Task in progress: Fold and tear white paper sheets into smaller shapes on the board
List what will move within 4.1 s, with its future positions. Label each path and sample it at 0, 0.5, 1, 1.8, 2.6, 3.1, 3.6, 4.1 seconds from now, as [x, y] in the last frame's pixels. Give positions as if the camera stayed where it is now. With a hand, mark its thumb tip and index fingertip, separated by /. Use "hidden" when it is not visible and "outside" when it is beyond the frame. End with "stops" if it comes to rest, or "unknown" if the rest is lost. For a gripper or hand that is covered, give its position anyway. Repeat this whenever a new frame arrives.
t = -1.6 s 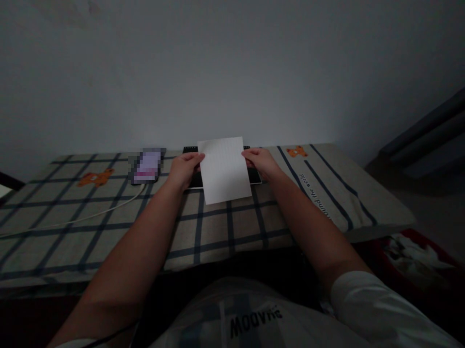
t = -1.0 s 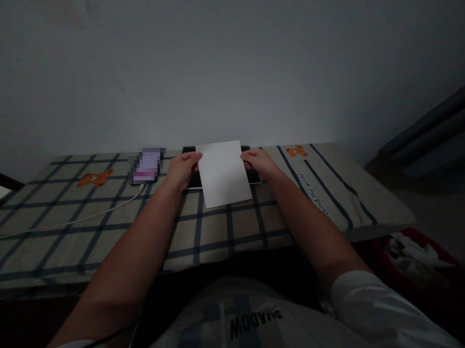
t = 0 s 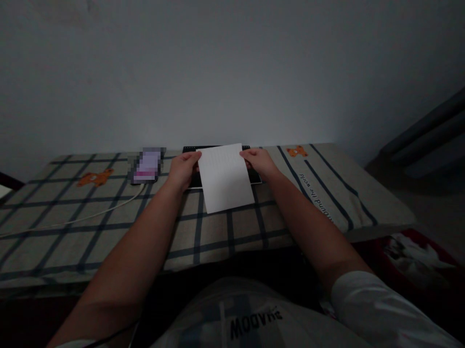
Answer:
white paper sheet: [225, 178] [223, 178] [224, 171] [225, 153] [228, 141] [228, 135] [226, 141] [222, 154]
left hand: [203, 152]/[201, 156] [198, 152]/[198, 153] [203, 151]/[204, 157] [208, 156]/[208, 159] [210, 160]/[210, 161] [208, 158]/[211, 159] [209, 158]/[208, 154] [207, 158]/[205, 158]
right hand: [239, 153]/[240, 158] [238, 155]/[238, 158] [242, 151]/[241, 153] [241, 150]/[242, 152] [246, 147]/[246, 148] [245, 148]/[245, 149] [244, 150]/[244, 151] [240, 152]/[240, 152]

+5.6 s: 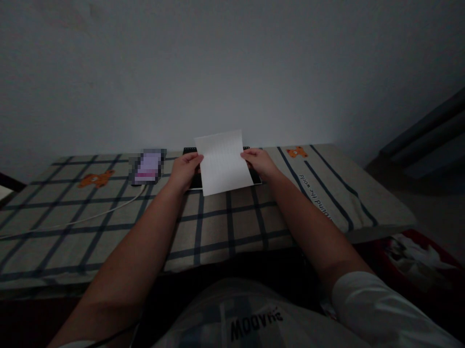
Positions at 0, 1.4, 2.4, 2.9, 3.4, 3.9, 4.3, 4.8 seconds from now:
white paper sheet: [223, 162] [222, 170] [229, 169] [225, 169] [227, 163] [241, 169] [236, 169] [231, 165]
left hand: [204, 156]/[204, 156] [195, 153]/[194, 153] [208, 159]/[206, 157] [201, 158]/[199, 153] [201, 158]/[199, 158] [213, 170]/[211, 159] [221, 176]/[220, 169] [219, 175]/[213, 164]
right hand: [240, 155]/[240, 157] [237, 161]/[237, 162] [241, 149]/[239, 153] [240, 151]/[239, 155] [246, 158]/[239, 153] [232, 173]/[227, 170] [223, 179]/[219, 172] [225, 179]/[216, 176]

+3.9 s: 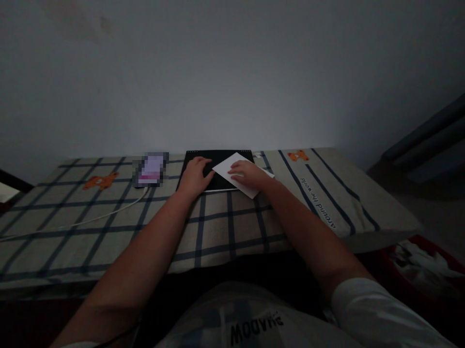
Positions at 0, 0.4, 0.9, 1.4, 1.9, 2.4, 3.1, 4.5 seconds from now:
white paper sheet: [242, 172] [237, 172] [233, 169] [231, 169] [228, 164] [229, 165] [217, 166] [217, 166]
left hand: [215, 173]/[213, 163] [223, 179]/[222, 172] [220, 178]/[215, 167] [216, 179]/[213, 167] [216, 175]/[213, 165] [216, 177]/[214, 166] [218, 178]/[218, 171] [220, 178]/[221, 174]
right hand: [233, 176]/[228, 173] [225, 182]/[220, 175] [226, 182]/[218, 179] [226, 188]/[221, 186] [224, 184]/[216, 179] [223, 193]/[218, 184] [240, 178]/[232, 179] [228, 180]/[222, 180]

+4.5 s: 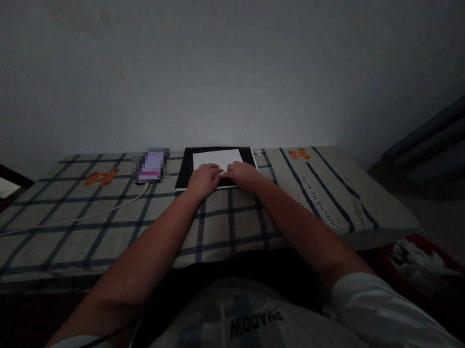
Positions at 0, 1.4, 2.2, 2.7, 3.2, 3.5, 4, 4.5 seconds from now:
left hand: [220, 175]/[222, 172] [225, 177]/[226, 168] [228, 182]/[229, 177] [230, 182]/[231, 176] [232, 183]/[231, 175] [232, 183]/[231, 175] [233, 184]/[233, 174] [226, 178]/[223, 178]
right hand: [228, 177]/[223, 177] [235, 178]/[230, 174] [233, 177]/[233, 177] [238, 173]/[240, 177] [243, 170]/[245, 173] [242, 172]/[244, 174] [234, 177]/[230, 175] [234, 176]/[232, 174]

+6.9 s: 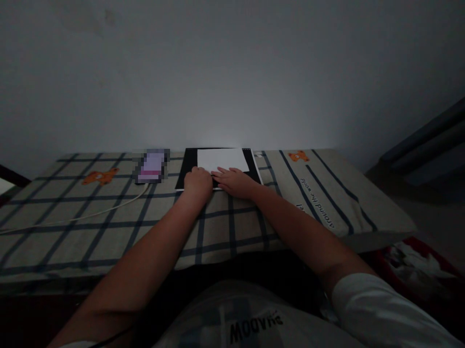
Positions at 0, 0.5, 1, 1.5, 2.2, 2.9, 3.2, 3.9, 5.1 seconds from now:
right hand: [220, 185]/[211, 179] [221, 181]/[222, 176] [233, 172]/[240, 175] [219, 183]/[215, 173] [221, 180]/[222, 173] [228, 177]/[233, 179] [229, 177]/[234, 177] [219, 180]/[216, 172] [242, 168]/[239, 169]

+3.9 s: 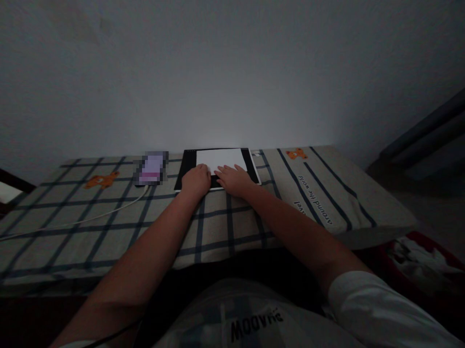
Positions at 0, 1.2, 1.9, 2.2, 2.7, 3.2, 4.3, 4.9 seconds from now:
right hand: [218, 181]/[215, 173] [240, 168]/[237, 169] [240, 168]/[239, 170] [243, 169]/[237, 165] [238, 169]/[238, 167] [224, 171]/[234, 169] [231, 172]/[234, 176] [240, 170]/[239, 173]

